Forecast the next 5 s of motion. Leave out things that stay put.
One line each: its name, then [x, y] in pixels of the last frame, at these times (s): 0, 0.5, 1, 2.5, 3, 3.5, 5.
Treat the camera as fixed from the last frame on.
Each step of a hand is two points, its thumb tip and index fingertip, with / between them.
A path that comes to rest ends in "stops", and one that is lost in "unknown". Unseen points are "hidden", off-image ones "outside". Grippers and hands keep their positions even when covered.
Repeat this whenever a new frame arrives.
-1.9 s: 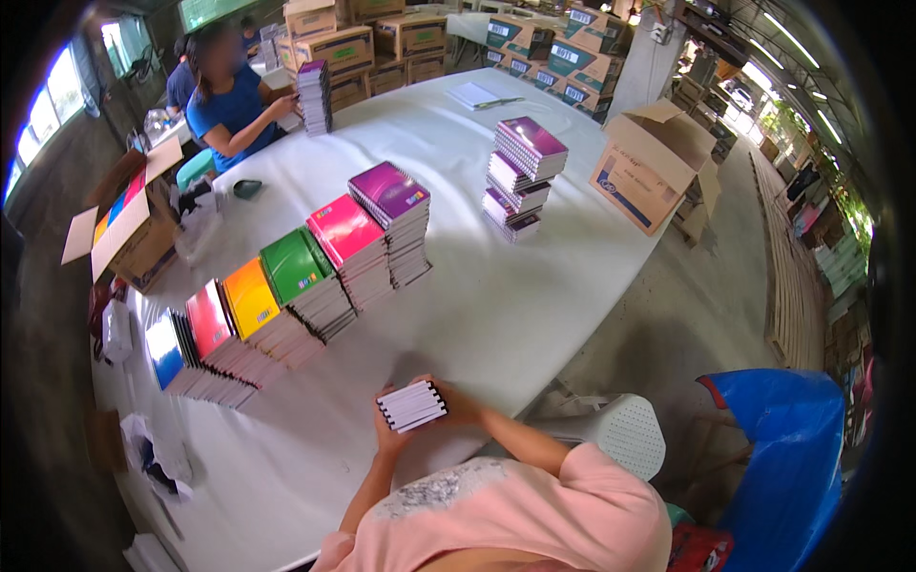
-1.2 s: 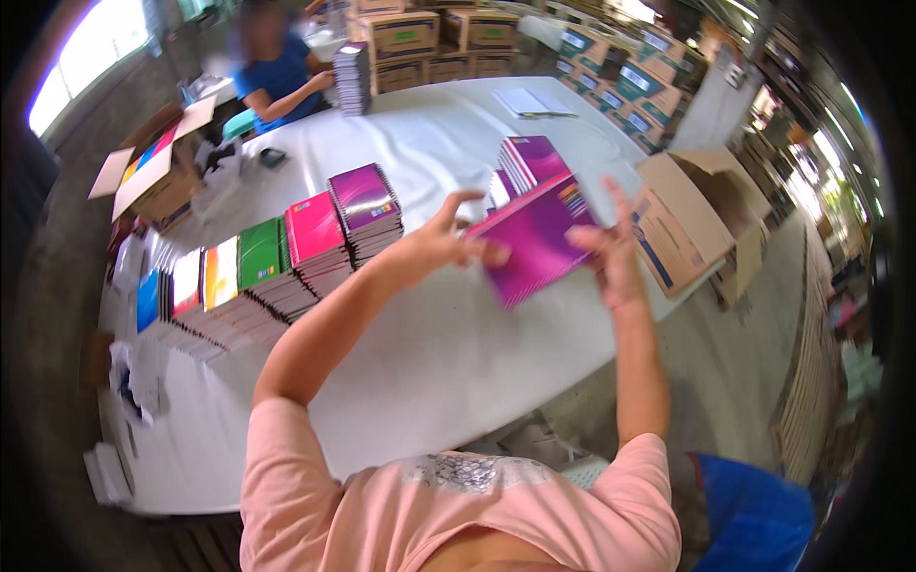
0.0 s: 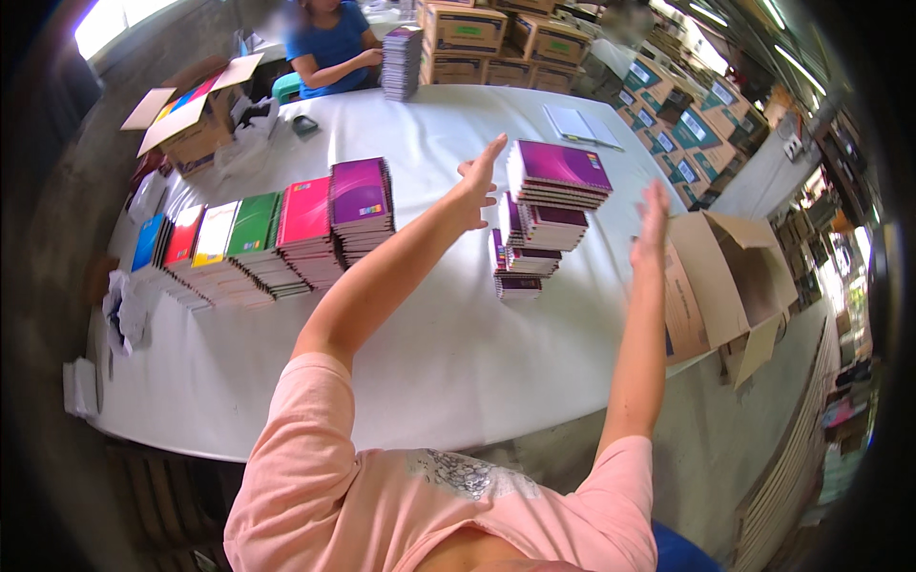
blue spiral notebooks: [149, 242] [149, 242] [153, 238] [147, 347] hidden hidden hidden
red spiral notebooks: [183, 235] [183, 235] [183, 235] [119, 321] [147, 346] [158, 341] hidden
yellow spiral notebooks: [215, 233] [215, 233] [215, 233] [215, 233] [215, 233] [202, 215] [215, 382]
green spiral notebooks: [253, 225] [253, 225] [253, 225] [253, 225] [253, 225] hidden [231, 328]
left hand: [505, 139]/[478, 160] [334, 356]/[346, 328] [146, 364]/[160, 354] [117, 344]/[152, 317] [150, 360]/[171, 324] [157, 347]/[183, 314] [177, 343]/[211, 316]
right hand: [657, 185]/[658, 179] [348, 215]/[328, 199] [148, 270]/[143, 247] [148, 336]/[133, 325] [210, 318]/[181, 271] [220, 232]/[214, 214] [221, 350]/[195, 328]

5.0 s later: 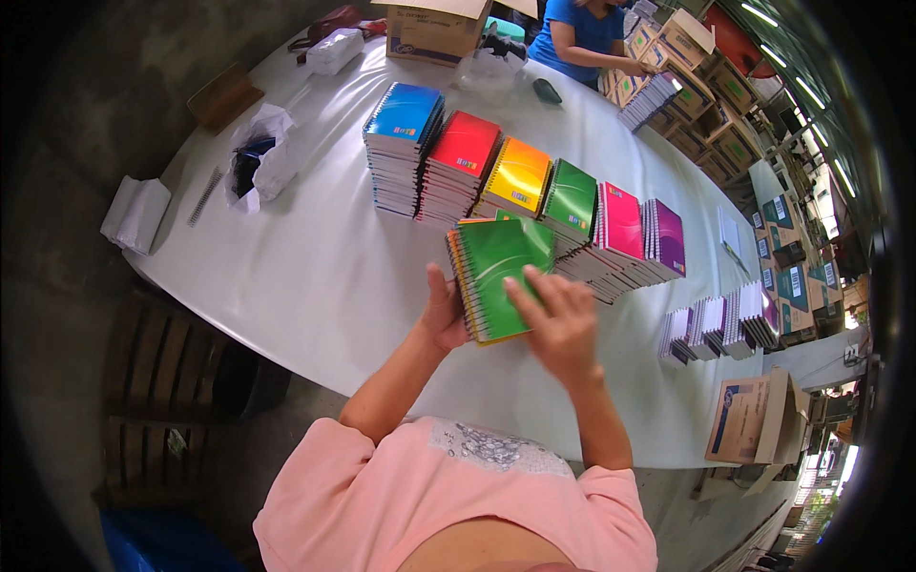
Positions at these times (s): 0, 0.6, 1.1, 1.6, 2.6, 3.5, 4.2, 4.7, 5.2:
yellow spiral notebooks: [494, 339] [510, 356] [522, 357] [515, 359] hidden [511, 362] [510, 360] [514, 356] [519, 356]
green spiral notebooks: [504, 277] [520, 296] [532, 297] [501, 300] [489, 310] [519, 304] [518, 301] stops
purple spiral notebooks: [667, 236] [667, 236] [671, 234] [533, 287] [525, 305] [665, 231] [626, 222] [629, 227] [629, 219]
left hand: [449, 265]/[503, 258] [484, 290]/[524, 280] [496, 290]/[535, 281] [487, 287]/[532, 281] [489, 296]/[530, 296] [487, 297]/[529, 291] [484, 293]/[525, 289] [488, 288]/[526, 282] [496, 287]/[530, 280]
right hand: [528, 312]/[526, 277] [616, 272]/[626, 222] [672, 254]/[678, 233] [549, 336]/[536, 308] [525, 349]/[517, 325] [665, 265]/[665, 239] [609, 264]/[616, 261] [624, 258]/[627, 242] [615, 254]/[619, 240]

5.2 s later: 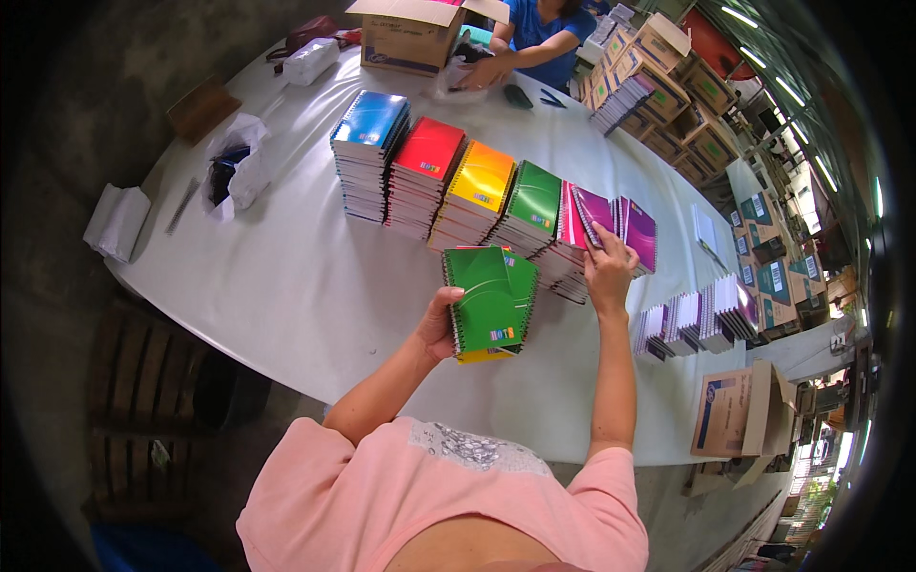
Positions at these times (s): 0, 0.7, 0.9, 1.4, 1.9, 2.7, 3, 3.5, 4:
yellow spiral notebooks: [484, 356] [483, 359] [476, 377] [450, 421] [443, 410] hidden hidden hidden hidden
green spiral notebooks: [485, 297] [495, 301] [500, 329] [487, 318] [462, 313] [430, 325] [423, 335] hidden hidden
pink spiral notebooks: [574, 219] [605, 212] [573, 291] [507, 404] [491, 364] [417, 353] [445, 341] hidden hidden
purple spiral notebooks: [595, 219] [640, 209] [586, 260] [523, 341] [629, 275] [434, 403] [412, 398] [421, 328] [432, 330]
left hand: [459, 289]/[495, 282] [466, 285]/[510, 283] [469, 286]/[517, 293] [477, 342]/[523, 345] [451, 338]/[489, 340] [410, 345]/[472, 352] [409, 373]/[440, 346] [424, 373]/[434, 303] [430, 374]/[439, 311]
right hand: [583, 254]/[586, 240] [641, 258]/[650, 241] [637, 277]/[630, 251] [569, 339]/[563, 332] [651, 311]/[677, 304] [498, 386]/[482, 385] [445, 389]/[490, 333] [419, 374]/[466, 327] [418, 371]/[459, 332]

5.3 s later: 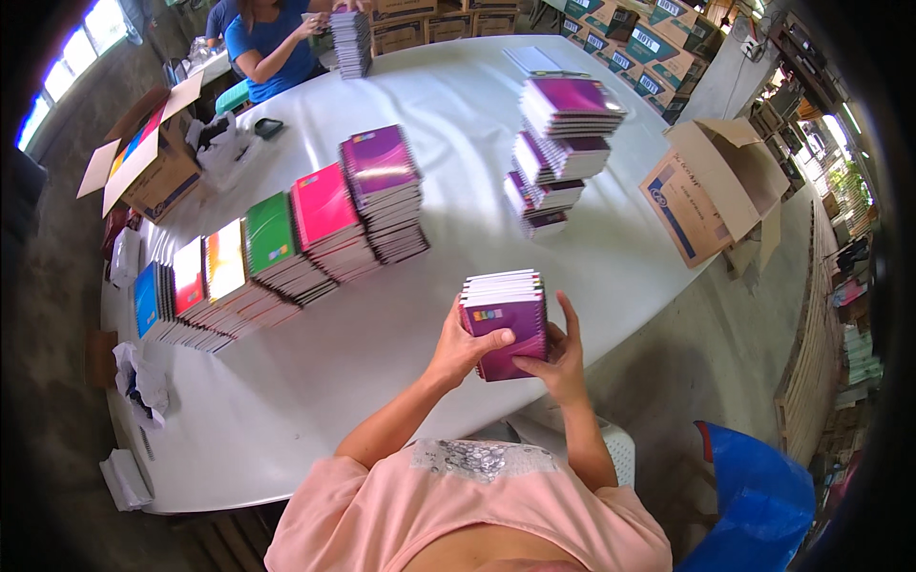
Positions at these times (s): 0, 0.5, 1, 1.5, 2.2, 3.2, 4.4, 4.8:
purple spiral notebooks: [505, 329] [616, 220] [591, 193] [599, 199] stops
blue spiral notebooks: [147, 297] [147, 297] [147, 297] [147, 297] [149, 293] [141, 385] [195, 398] hidden
red spiral notebooks: [188, 276] [188, 276] [188, 276] [188, 276] [188, 276] [188, 276] [157, 275] [237, 409]
left hand: [511, 334]/[488, 292] [558, 277]/[534, 264] [498, 302]/[474, 292] [525, 321]/[558, 274] [97, 485]/[100, 480] [132, 392]/[150, 366] [167, 392]/[191, 373] [220, 420]/[232, 390]
right hand: [518, 361]/[562, 291] [619, 230]/[618, 222] [589, 196]/[583, 198] [651, 203]/[647, 200] [171, 327]/[141, 305] [159, 410]/[133, 396] [173, 294]/[153, 282] [260, 388]/[210, 348]

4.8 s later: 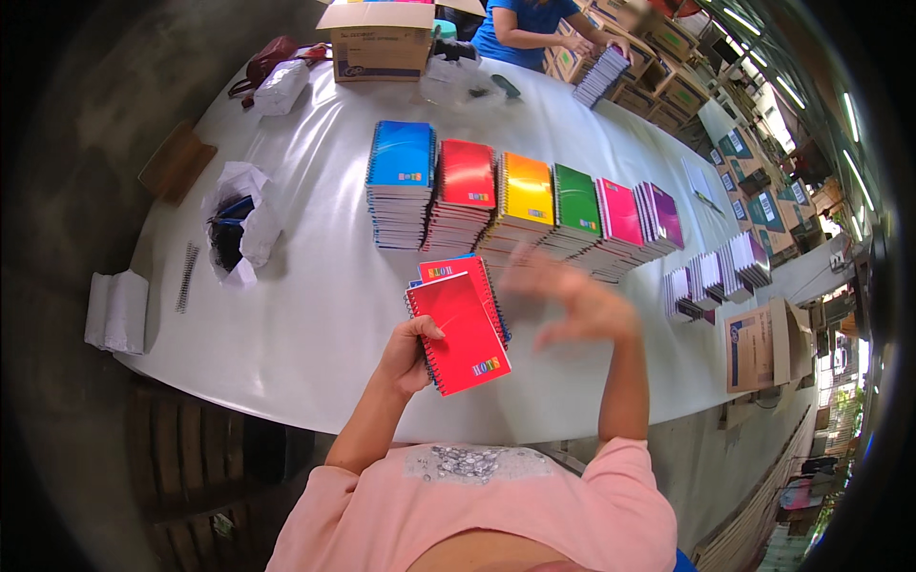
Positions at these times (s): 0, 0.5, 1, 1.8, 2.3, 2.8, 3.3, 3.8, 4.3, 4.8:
red spiral notebooks: [459, 327] [508, 322] [519, 322] [468, 271] [476, 262] [535, 282] hidden hidden hidden hidden
green spiral notebooks: [577, 199] [578, 197] [579, 198] [491, 331] [499, 325] [534, 356] [522, 424] [518, 420] [536, 408] [562, 457]
pink spiral notebooks: [620, 213] [620, 213] [620, 213] [620, 213] [619, 212] [620, 267] [569, 368] [558, 351] [570, 342] [583, 340]
purple spiral notebooks: [661, 216] [661, 216] [661, 216] [661, 216] [661, 216] [661, 216] [661, 216] [663, 217] [691, 211] [608, 391]
left hand: [438, 330]/[466, 305] [491, 324]/[507, 301] [502, 322]/[516, 299] [471, 332]/[496, 305] [472, 323]/[496, 299] [508, 313]/[546, 310] [531, 354]/[560, 348] [509, 355]/[546, 347] [538, 343]/[566, 337] [574, 392]/[595, 371]
right hand: [537, 326]/[519, 259] [581, 233]/[576, 197] [593, 221]/[583, 201] [581, 263]/[587, 201] [642, 235]/[628, 214] [673, 259]/[659, 245] [600, 342]/[580, 343] [659, 251]/[665, 214] [702, 232]/[704, 223] [639, 359]/[628, 368]

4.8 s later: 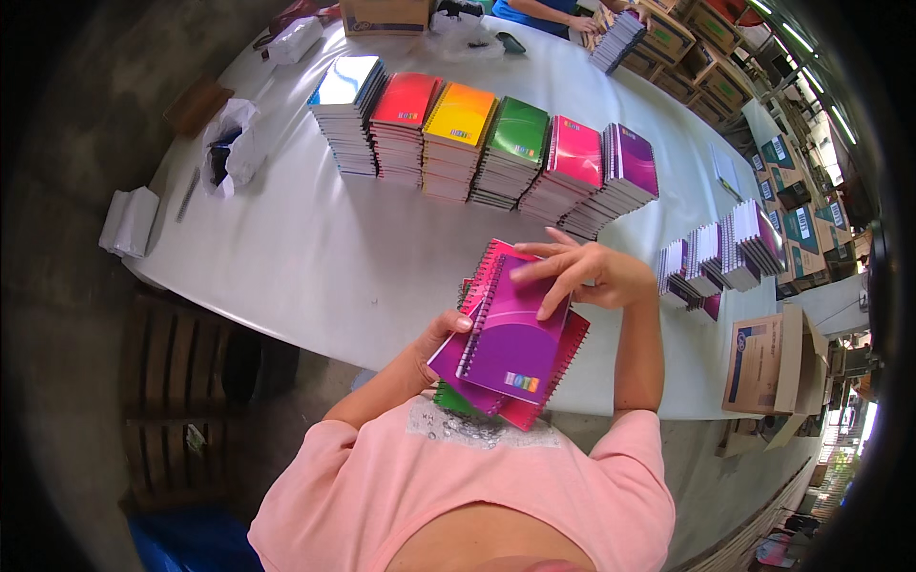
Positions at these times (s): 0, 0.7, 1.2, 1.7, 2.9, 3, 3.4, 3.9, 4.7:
purple spiral notebooks: [512, 329] [471, 307] [491, 294] [513, 300] [724, 348] [727, 342] [720, 292] [713, 294] [726, 306]
left hand: [466, 318]/[511, 308] [459, 337]/[464, 256] [484, 334]/[488, 263] [505, 327]/[499, 278] [721, 339]/[705, 324] [723, 336]/[704, 321] [684, 333]/[676, 336] [636, 346]/[626, 339] [453, 296]/[466, 277]
right hand: [563, 298]/[541, 303] [470, 336]/[508, 277] [466, 327]/[513, 288] [491, 318]/[525, 301] [735, 356]/[732, 340] [736, 349]/[734, 336] [734, 299]/[732, 302] [723, 299]/[722, 299] [454, 161]/[450, 124]

